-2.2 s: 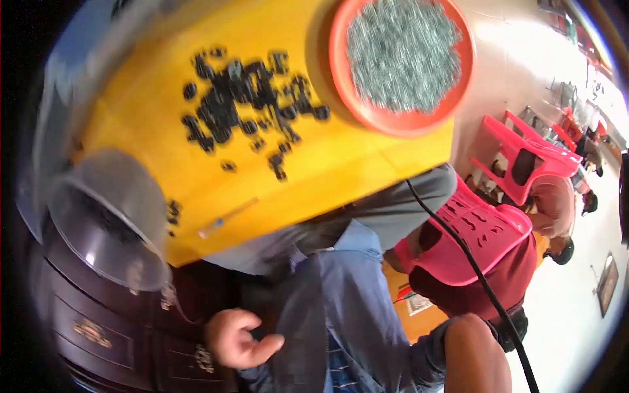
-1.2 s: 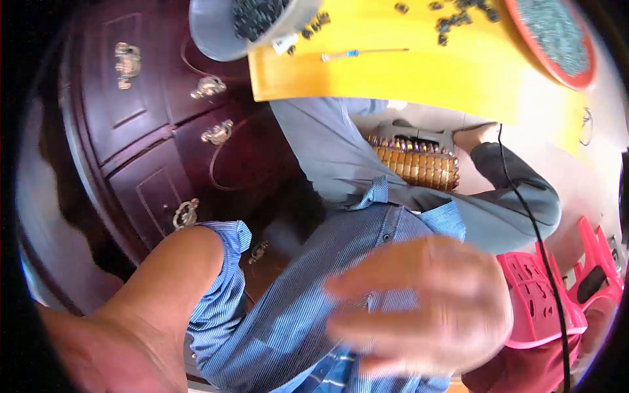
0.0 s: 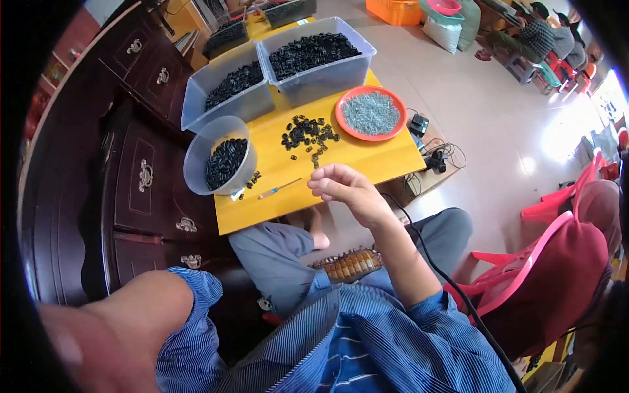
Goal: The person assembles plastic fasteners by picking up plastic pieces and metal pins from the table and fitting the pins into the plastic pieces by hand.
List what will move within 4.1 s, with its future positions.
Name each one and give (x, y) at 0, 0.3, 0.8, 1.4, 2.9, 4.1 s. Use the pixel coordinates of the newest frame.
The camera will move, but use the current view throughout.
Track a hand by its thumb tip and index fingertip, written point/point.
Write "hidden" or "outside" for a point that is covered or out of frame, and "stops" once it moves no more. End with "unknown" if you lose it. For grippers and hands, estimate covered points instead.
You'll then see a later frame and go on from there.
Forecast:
black plastic fastener piece: hidden hidden (339, 167) hidden hidden (366, 124)
left hand: (118, 303)/(118, 276) (276, 191)/(275, 185) (321, 180)/(317, 172) (334, 178)/(329, 178) (353, 122)/(356, 118) (353, 119)/(352, 114)
right hand: (327, 183)/(318, 178) (337, 165)/(333, 161) (341, 165)/(342, 164) (350, 161)/(350, 159) (372, 129)/(370, 126) (368, 126)/(366, 123)

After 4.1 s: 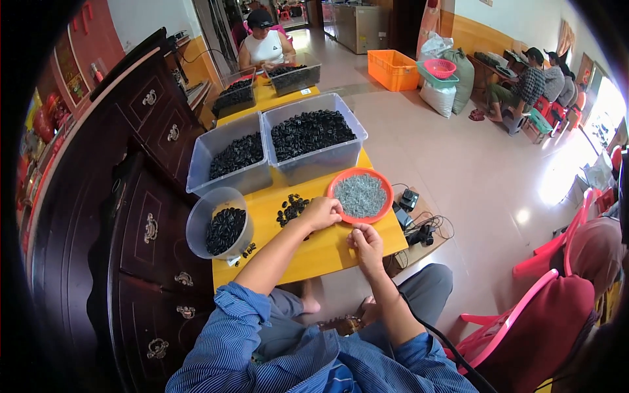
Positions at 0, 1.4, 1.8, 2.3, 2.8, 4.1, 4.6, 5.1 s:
black plastic fastener piece: (353, 227) (327, 237) (325, 238) (326, 238) (326, 238) (326, 239) (326, 240) (341, 231)
left hand: (339, 218)/(339, 212) (318, 239)/(318, 233) (320, 241)/(316, 231) (321, 240)/(316, 230) (321, 240)/(317, 230) (322, 239)/(316, 230) (322, 240)/(319, 229) (329, 227)/(327, 213)
right hand: (355, 230)/(353, 226) (329, 238)/(330, 236) (328, 239)/(327, 237) (328, 240)/(327, 237) (329, 239)/(328, 237) (328, 239)/(327, 237) (329, 240)/(328, 238) (343, 230)/(344, 226)

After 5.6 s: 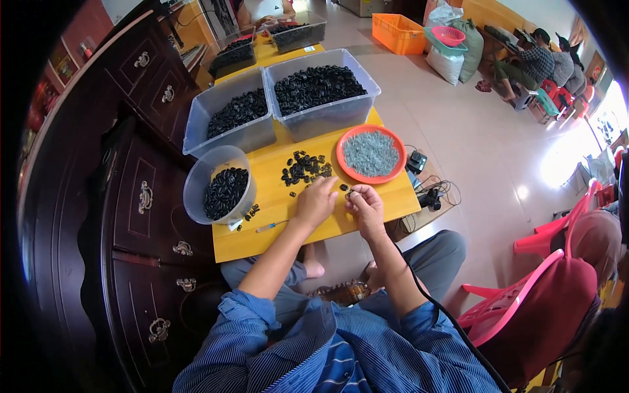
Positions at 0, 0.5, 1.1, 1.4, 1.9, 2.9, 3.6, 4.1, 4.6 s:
black plastic fastener piece: (349, 196) (353, 193) (355, 188) (355, 189) (356, 187) (344, 184) (341, 189) (340, 195) (336, 198)
black plastic fastener piece: (343, 187) (346, 190) (350, 209) hidden hidden (343, 215) (329, 205) (320, 199) (323, 200)
left hand: (337, 193)/(336, 180) (344, 194)/(341, 190) (349, 212)/(346, 209) (357, 222)/(355, 218) (358, 217)/(360, 212) (342, 216)/(344, 212) (344, 222)/(348, 214) (322, 203)/(323, 194) (325, 205)/(325, 194)
right hand: (353, 193)/(354, 189) (358, 191)/(358, 187) (360, 187)/(361, 183) (359, 188)/(361, 184) (359, 186)/(361, 183) (346, 186)/(348, 183) (345, 190)/(345, 188) (344, 192)/(345, 189) (338, 198)/(337, 196)

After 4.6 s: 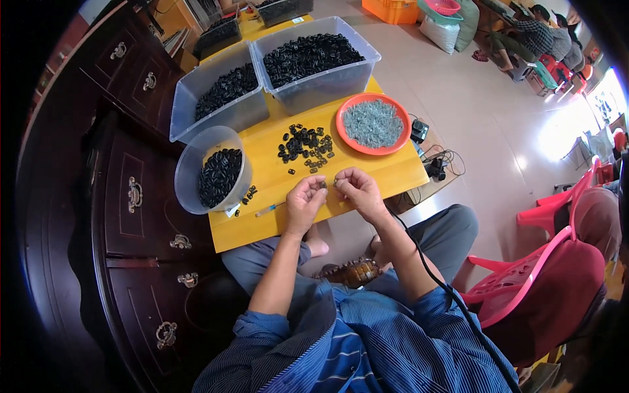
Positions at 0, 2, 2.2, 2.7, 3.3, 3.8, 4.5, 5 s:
black plastic fastener piece: (322, 185) (324, 183) (324, 183) (328, 184) (329, 180) (334, 178) stops
left hand: (324, 190)/(324, 178) (327, 190)/(326, 177) (327, 189)/(326, 176) (328, 192)/(329, 178) (339, 189)/(334, 168) (338, 183)/(336, 170) stops

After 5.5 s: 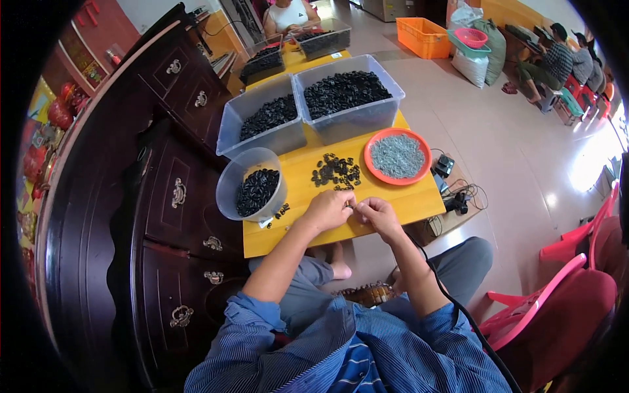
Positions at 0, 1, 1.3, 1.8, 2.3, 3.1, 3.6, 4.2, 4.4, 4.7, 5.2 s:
black plastic fastener piece: hidden hidden hidden (362, 197) (368, 195) (376, 171) stops
black plastic fastener piece: (349, 204) hidden hidden (359, 196) (357, 197) hidden hidden hidden hidden hidden hidden
left hand: (347, 208)/(349, 202) (322, 187)/(321, 180) (324, 182)/(324, 179) (358, 197)/(360, 198) (354, 195)/(356, 198) (365, 194)/(367, 199) (369, 173)/(375, 162) (375, 170)/(376, 167) (375, 168)/(374, 166) (378, 165)/(376, 163) (370, 192)/(366, 190)
right hand: (359, 204)/(358, 211) (360, 201)/(360, 207) (360, 201)/(360, 207) (363, 199)/(362, 200) (369, 194)/(369, 196) (371, 197)/(373, 196) (375, 195)/(376, 193) (374, 195)/(374, 192) stops

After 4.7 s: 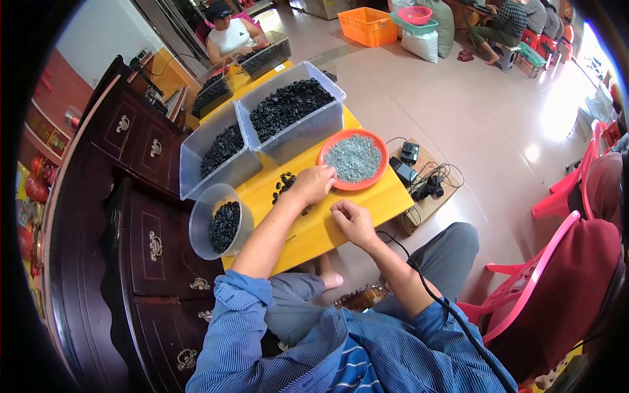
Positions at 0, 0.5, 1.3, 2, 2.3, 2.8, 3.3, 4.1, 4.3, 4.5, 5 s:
small metal pin: hidden hidden hidden hidden (359, 177) (327, 219) stops
left hand: (334, 180)/(331, 178) (329, 213)/(325, 211) (321, 222)/(321, 225) (318, 223)/(321, 229) (320, 224)/(322, 225) (317, 222)/(320, 222) (319, 222)/(321, 222) (318, 223)/(320, 223) (319, 223)/(321, 223) (319, 223)/(321, 223) (319, 224)/(319, 217)
right hand: (335, 213)/(336, 210) (335, 209)/(336, 215) (327, 221)/(329, 224) (345, 182)/(347, 183) (359, 180)/(360, 177) (330, 219)/(327, 214) stops

